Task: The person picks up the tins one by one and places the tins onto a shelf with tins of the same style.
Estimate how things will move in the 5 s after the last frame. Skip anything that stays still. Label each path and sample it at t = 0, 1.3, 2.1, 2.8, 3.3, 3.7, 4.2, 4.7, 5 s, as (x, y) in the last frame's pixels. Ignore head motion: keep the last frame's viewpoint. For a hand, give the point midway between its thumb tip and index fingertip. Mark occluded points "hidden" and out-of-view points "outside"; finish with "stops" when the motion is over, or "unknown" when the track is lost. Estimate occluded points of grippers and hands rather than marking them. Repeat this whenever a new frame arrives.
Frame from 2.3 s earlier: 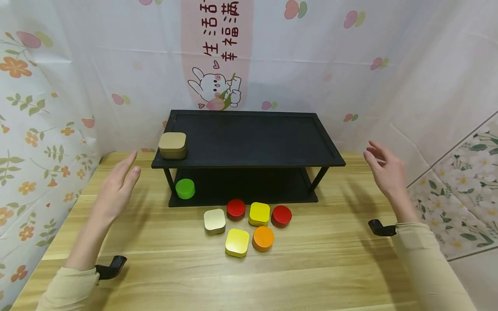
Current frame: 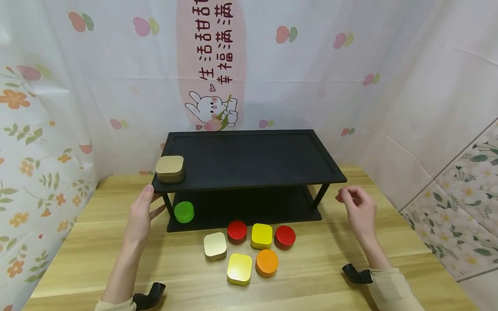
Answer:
right hand: (345, 191) (319, 200) (294, 204) (268, 218) (265, 227) (263, 230) (260, 235) (260, 235) (262, 231)

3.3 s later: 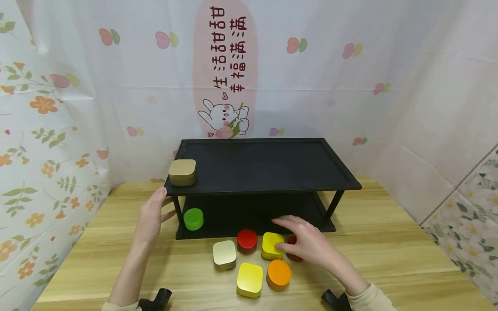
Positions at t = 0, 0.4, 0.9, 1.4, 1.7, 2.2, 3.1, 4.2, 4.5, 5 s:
yellow square tin: (272, 245) (272, 245) (273, 245) (273, 244) (275, 241) (277, 236) (263, 217) (234, 175) (229, 171) (225, 171)
right hand: (277, 235) (275, 239) (272, 244) (272, 244) (274, 240) (276, 235) (262, 217) (233, 173) (227, 168) (223, 167)

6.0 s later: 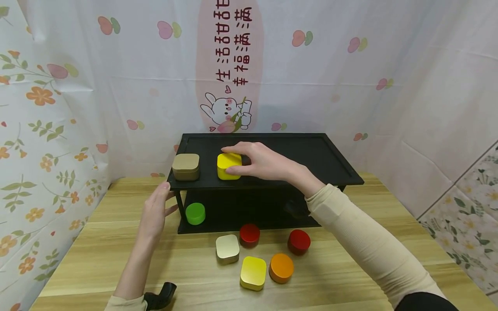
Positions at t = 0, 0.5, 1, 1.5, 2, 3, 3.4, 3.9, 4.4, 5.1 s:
right hand: (227, 161) (236, 156) (250, 157) (261, 164) (268, 180) (263, 214) (257, 227) (251, 241) (248, 258) (248, 272)

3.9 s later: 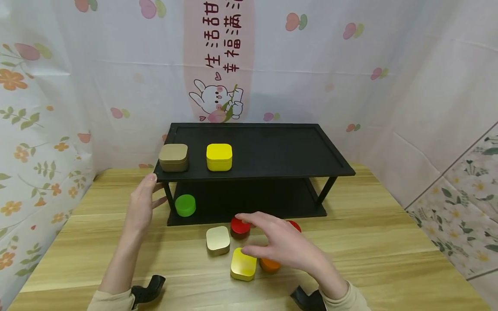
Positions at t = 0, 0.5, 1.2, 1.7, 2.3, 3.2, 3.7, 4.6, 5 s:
yellow square tin: (244, 263) (244, 263) (244, 263) (245, 264) (244, 260) (246, 240) (251, 231) (265, 211) (275, 191)
right hand: (241, 234) (239, 250) (239, 264) (241, 268) (243, 261) (245, 239) (251, 232) (266, 210) (276, 190)

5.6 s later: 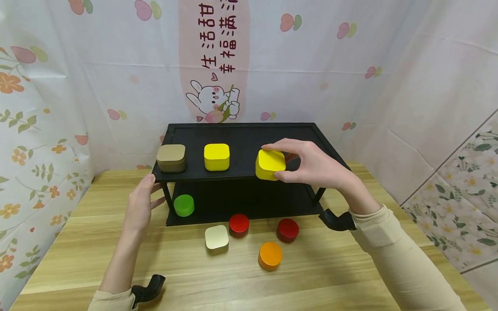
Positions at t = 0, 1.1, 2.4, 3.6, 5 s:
yellow square tin: (270, 165) (263, 153) stops
right hand: (272, 162) (264, 151) (262, 153) (266, 150) (230, 196)

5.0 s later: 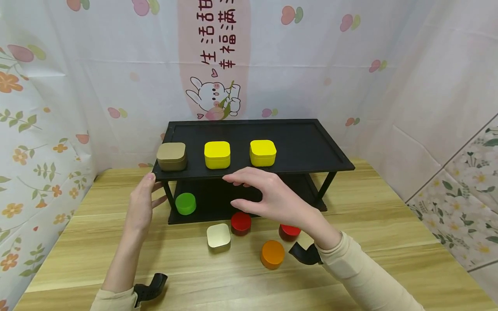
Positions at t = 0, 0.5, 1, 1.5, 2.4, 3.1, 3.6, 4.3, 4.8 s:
pale gold square tin: (219, 238) (219, 238) (219, 238) (219, 238) (219, 238) (218, 237) (218, 236) (227, 226) (250, 219)
right hand: (230, 194) (221, 208) (216, 217) (213, 227) (214, 238) (216, 238) (215, 237) (224, 227) (248, 221)

